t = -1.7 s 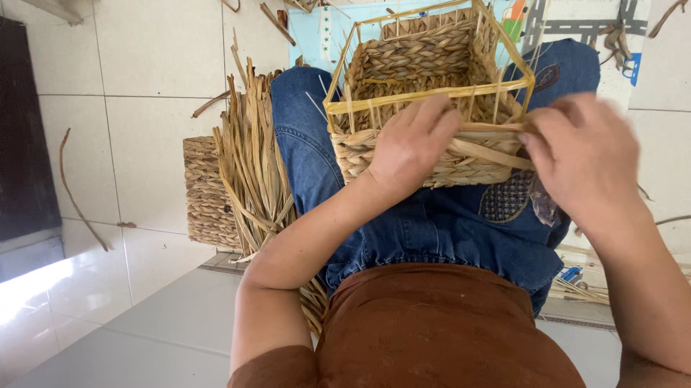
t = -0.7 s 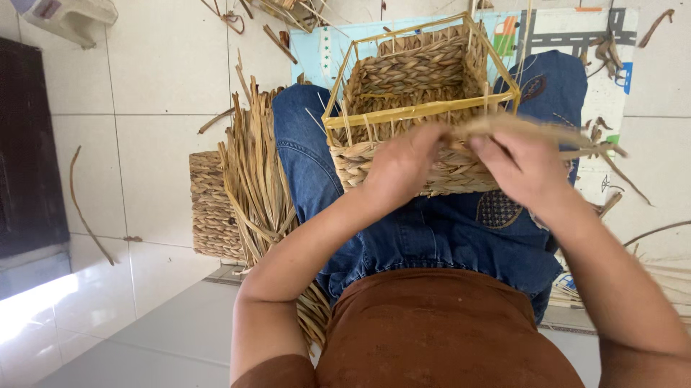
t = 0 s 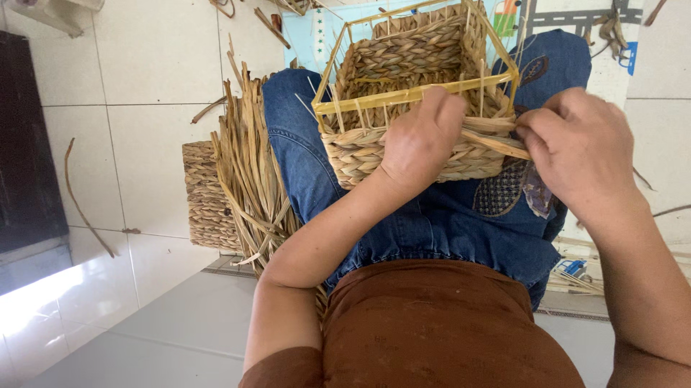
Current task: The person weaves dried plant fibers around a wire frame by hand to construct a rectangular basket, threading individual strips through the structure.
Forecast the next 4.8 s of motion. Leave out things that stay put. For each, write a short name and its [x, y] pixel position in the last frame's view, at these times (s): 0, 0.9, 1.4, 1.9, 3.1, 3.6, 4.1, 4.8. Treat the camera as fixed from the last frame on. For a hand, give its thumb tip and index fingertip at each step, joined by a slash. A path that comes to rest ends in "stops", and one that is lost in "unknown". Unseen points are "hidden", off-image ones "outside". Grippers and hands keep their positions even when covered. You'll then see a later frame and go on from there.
wide golden dried fiber strip: [494, 143] [527, 104] [479, 120] [504, 111] [514, 108] [514, 114] [515, 119] [550, 112]
pale tan dried fiber strip: [491, 125] [545, 51] [592, 104] [500, 142] [577, 64] [549, 161] [547, 161] [553, 166]
long grayish dried fiber strip: hidden hidden hidden hidden hidden [574, 29] [605, 66] [550, 64]
left hand: [458, 119]/[454, 111] [473, 116]/[472, 106] [467, 128]/[470, 113] [482, 119]/[484, 112] [486, 122]/[492, 113] [487, 110]/[488, 106] [488, 129]/[496, 117] [483, 126]/[499, 103]
right hand: [517, 132]/[526, 134] [512, 134]/[517, 122] [491, 132]/[489, 124] [520, 118]/[535, 96] [526, 93]/[525, 87] [514, 93]/[512, 83] [527, 95]/[537, 93] [607, 65]/[611, 68]

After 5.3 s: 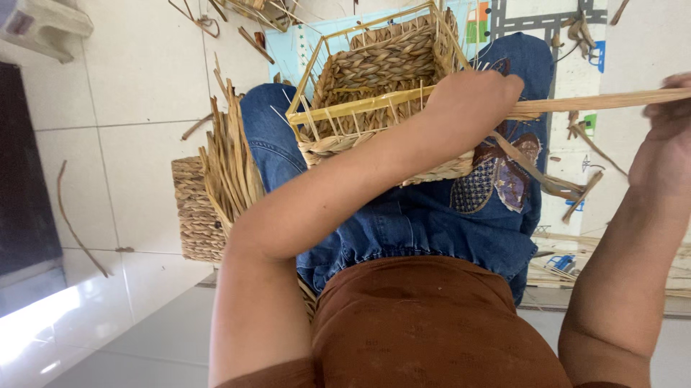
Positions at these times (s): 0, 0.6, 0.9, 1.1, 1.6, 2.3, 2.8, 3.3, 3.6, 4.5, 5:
rectangular woven basket on wire frame: [383, 99] [365, 106] [436, 139] [460, 148] [468, 102] [450, 100] [446, 95] [447, 96] [446, 96] [445, 98] [406, 104]
wide golden dried fiber strip: [594, 101] [482, 111] [456, 190] [480, 186] [448, 144] [511, 123] [471, 160] [395, 190] [399, 174] [385, 179] [385, 179]
pale tan dried fiber strip: [531, 169] [493, 225] [461, 273] [446, 282] [415, 184] [374, 153] [380, 178] [372, 183] [390, 70] [399, 131] [388, 130]
long grayish dried fiber strip: [458, 48] [430, 38] hidden hidden hidden hidden hidden hidden hidden hidden hidden
left hand: [497, 98]/[501, 90] [445, 121]/[445, 117] [366, 221]/[361, 211] [367, 203]/[359, 200] [333, 142]/[338, 133] [349, 135]/[353, 126] [350, 125]/[347, 116] [344, 131]/[342, 124] [354, 124]/[350, 119] [326, 117]/[322, 112] [283, 171]/[275, 167]
right hand: outside/[672, 93] [530, 93]/[529, 93] [619, 31]/[604, 29] [648, 59]/[603, 64] [586, 83]/[590, 56] [383, 206]/[380, 201] [388, 176]/[391, 166] [362, 143]/[354, 128] [394, 102]/[408, 58] [517, 122]/[515, 108] [405, 134]/[410, 117]

